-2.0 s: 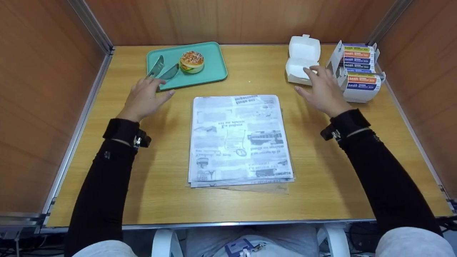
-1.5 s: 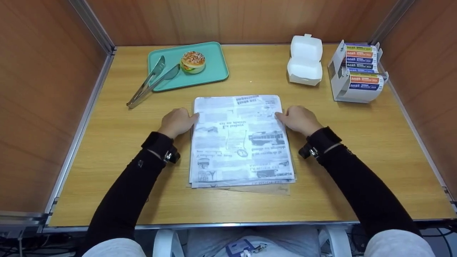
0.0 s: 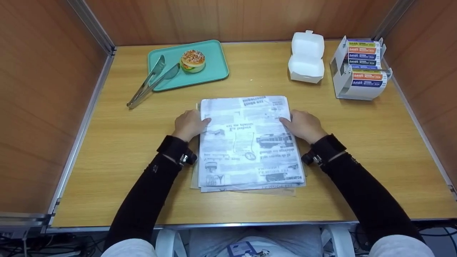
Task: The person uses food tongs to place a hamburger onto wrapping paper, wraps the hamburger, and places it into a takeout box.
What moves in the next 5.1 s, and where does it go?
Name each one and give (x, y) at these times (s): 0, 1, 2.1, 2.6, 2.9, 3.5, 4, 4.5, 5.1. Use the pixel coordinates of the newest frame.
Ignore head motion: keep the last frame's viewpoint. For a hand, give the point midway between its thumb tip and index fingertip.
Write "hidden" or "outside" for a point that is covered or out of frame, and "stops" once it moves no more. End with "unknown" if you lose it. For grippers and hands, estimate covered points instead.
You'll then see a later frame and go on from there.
green plastic tray: (189, 65) (189, 65) (188, 63) (188, 63) (190, 62) (201, 65) (216, 66) (217, 67) (221, 68)
metal food tongs: (151, 84) (151, 84) (151, 84) (151, 84) (153, 79) (162, 80) (177, 78) stops
sesame bun hamburger: (193, 61) (193, 61) (193, 61) (193, 61) (195, 60) (207, 62) (222, 63) (222, 63) (226, 64)
left hand: (201, 122) (202, 122) (163, 89) (167, 91) (168, 89) (177, 88) (191, 89) (191, 89) (195, 89)
right hand: (283, 122) (283, 123) (291, 116) (289, 121) stops

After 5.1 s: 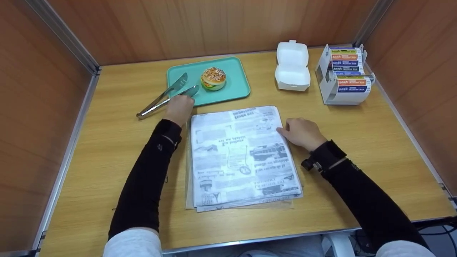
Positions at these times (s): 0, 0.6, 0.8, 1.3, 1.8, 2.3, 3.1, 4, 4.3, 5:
metal food tongs: (168, 97) (168, 96) (168, 97) (168, 97) (165, 95) (195, 85) (249, 91) (255, 90) (263, 90) (258, 93)
left hand: (184, 105) (161, 98) (148, 108) (152, 110) (151, 111) (182, 98) (229, 110) (235, 118) (207, 113) (164, 103)
right hand: (280, 132) (278, 132) (278, 132) (278, 132) (279, 132) (258, 115) (232, 99) (245, 98) (254, 97) (251, 102)

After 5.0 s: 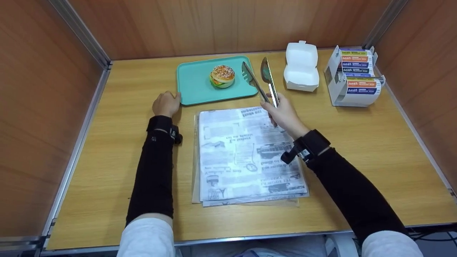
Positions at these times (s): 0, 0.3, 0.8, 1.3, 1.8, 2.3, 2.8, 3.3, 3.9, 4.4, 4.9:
metal food tongs: (267, 91) (263, 95) (262, 92) (259, 88) (259, 85) (254, 84) (251, 82) (249, 81) (248, 82) (248, 83) (254, 81)
left hand: (173, 98) (175, 98) (175, 100) (179, 90) (187, 99) stops
right hand: (260, 100) (258, 105) (258, 100) (256, 93) (256, 91) (254, 94) (250, 89) (247, 86) (245, 88) (247, 88) (254, 87)

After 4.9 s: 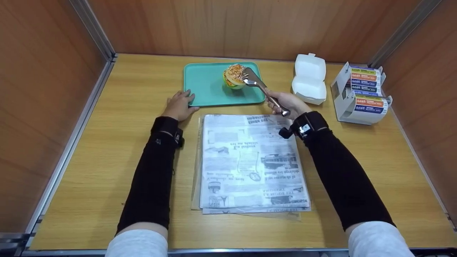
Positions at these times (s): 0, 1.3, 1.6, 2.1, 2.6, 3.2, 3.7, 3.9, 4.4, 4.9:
metal food tongs: (264, 90) (297, 147) (296, 150) (296, 151) (297, 150) (295, 147) (289, 105) (279, 94) (269, 85) (264, 87)
sesame bun hamburger: (235, 76) (253, 141) stops
right hand: (263, 96) (303, 155) (302, 158) (302, 159) (301, 158) (299, 156) (290, 116) (280, 105) (270, 96) (265, 95)

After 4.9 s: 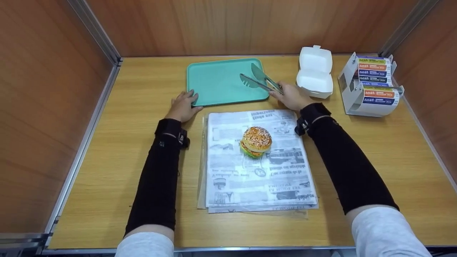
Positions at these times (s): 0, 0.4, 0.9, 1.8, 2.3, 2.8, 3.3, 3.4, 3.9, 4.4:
right hand: (269, 92) (271, 93) (272, 91) (285, 111) (278, 133) (277, 138) (276, 138) (276, 138) (285, 157) (290, 162)

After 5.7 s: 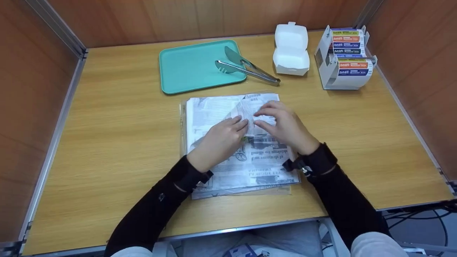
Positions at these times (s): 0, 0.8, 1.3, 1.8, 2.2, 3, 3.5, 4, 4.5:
left hand: (243, 134) (237, 136) (226, 135) (207, 127) (201, 132) (234, 136) (238, 139) stops
right hand: (253, 122) (238, 139) (232, 143) (230, 146) (230, 146) (235, 142) (269, 178) (270, 184) (273, 176)

